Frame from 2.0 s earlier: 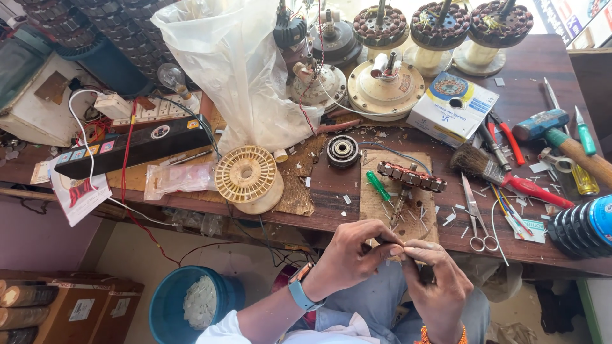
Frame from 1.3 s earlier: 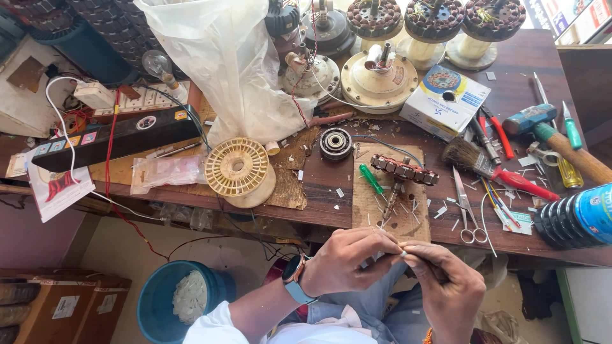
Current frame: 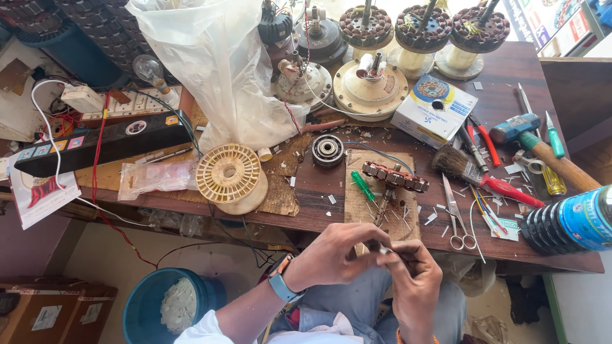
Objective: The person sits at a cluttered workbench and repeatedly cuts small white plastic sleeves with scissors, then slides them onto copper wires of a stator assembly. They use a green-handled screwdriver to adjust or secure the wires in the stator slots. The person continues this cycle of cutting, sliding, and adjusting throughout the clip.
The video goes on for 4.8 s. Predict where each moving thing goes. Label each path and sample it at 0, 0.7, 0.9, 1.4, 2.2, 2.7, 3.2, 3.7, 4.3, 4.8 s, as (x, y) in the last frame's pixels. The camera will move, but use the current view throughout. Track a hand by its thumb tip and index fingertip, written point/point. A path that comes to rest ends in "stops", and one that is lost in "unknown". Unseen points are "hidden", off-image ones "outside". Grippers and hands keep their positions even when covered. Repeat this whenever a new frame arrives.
copper-wound stator with shaft: (395, 179) (395, 179) (395, 179) (405, 184) (399, 182) (398, 178) (402, 186) (404, 186) (404, 185) (408, 194)
small white plastic sleeve: (384, 250) (428, 267) (441, 272) (478, 287) (407, 209) (407, 199) (416, 177) (417, 178) (410, 177) (414, 192)
left hand: (384, 261)/(388, 244) (376, 285)/(378, 269) (385, 281)/(385, 267) (390, 193)/(420, 161) (403, 196)/(409, 166) (403, 186)/(410, 167) (403, 185)/(412, 166) (406, 188)/(415, 169) (413, 193)/(417, 172) (412, 196)/(414, 183)
right hand: (390, 254)/(391, 247) (392, 281)/(389, 280) (400, 279)/(392, 277) (479, 291)/(479, 284) (412, 207)/(415, 209) (404, 196)/(414, 197) (421, 176)/(424, 174) (423, 181)/(423, 172) (416, 180)/(416, 170) (422, 196)/(424, 188)

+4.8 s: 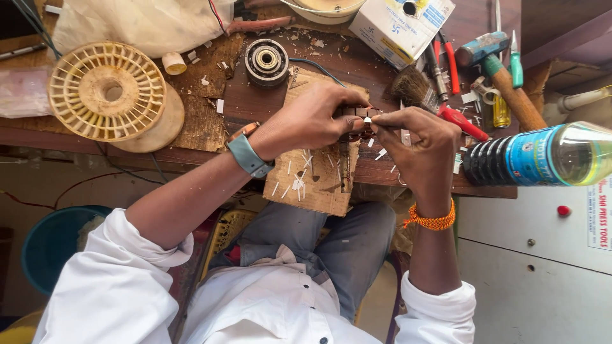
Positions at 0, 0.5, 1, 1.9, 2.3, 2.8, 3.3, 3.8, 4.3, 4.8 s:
copper-wound stator with shaft: (360, 121) (360, 122) (359, 152) (343, 153) (344, 148) (358, 128) (344, 114) stops
small white plastic sleeve: (367, 120) (367, 122) (359, 140) (343, 170) (343, 164) (356, 139) hidden hidden hidden hidden
left hand: (363, 123)/(366, 107) (361, 126)/(361, 114) (343, 161)/(363, 137) (342, 175)/(339, 144) (340, 172)/(338, 144) (338, 144)/(360, 120) (255, 79)/(245, 55) (208, 119)/(203, 111) (216, 129)/(215, 126) (218, 121)/(220, 116)
right hand: (375, 125)/(379, 115) (376, 133)/(372, 122) (352, 156)/(376, 139) (341, 171)/(355, 147) (341, 168)/(353, 148) (426, 181)/(421, 174) (429, 202)/(424, 195) (458, 217)/(454, 208) (439, 200)/(435, 194) (443, 208)/(439, 201)

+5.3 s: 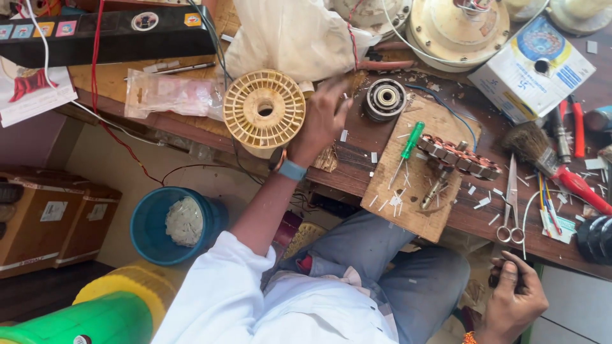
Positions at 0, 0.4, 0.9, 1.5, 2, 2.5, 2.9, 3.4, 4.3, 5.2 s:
round metal ball bearing: (386, 97) (386, 97) (389, 95) (389, 80) (385, 97) (390, 94) stops
left hand: (349, 99)/(345, 76) (315, 34)/outside (391, 123)/(404, 65) (396, 110)/(400, 54) (380, 118)/(389, 74) (378, 86)/(380, 79) (377, 88)/(380, 84) (391, 83)/(391, 85) (411, 266)/(415, 260) (496, 242)/(514, 237)
right hand: (508, 262)/(504, 254) (532, 297)/(527, 290) (505, 283)/(501, 275) (516, 298)/(513, 291) (530, 297)/(524, 287) outside outside (597, 159)/outside (416, 268)/(414, 262) (575, 210)/(559, 216)

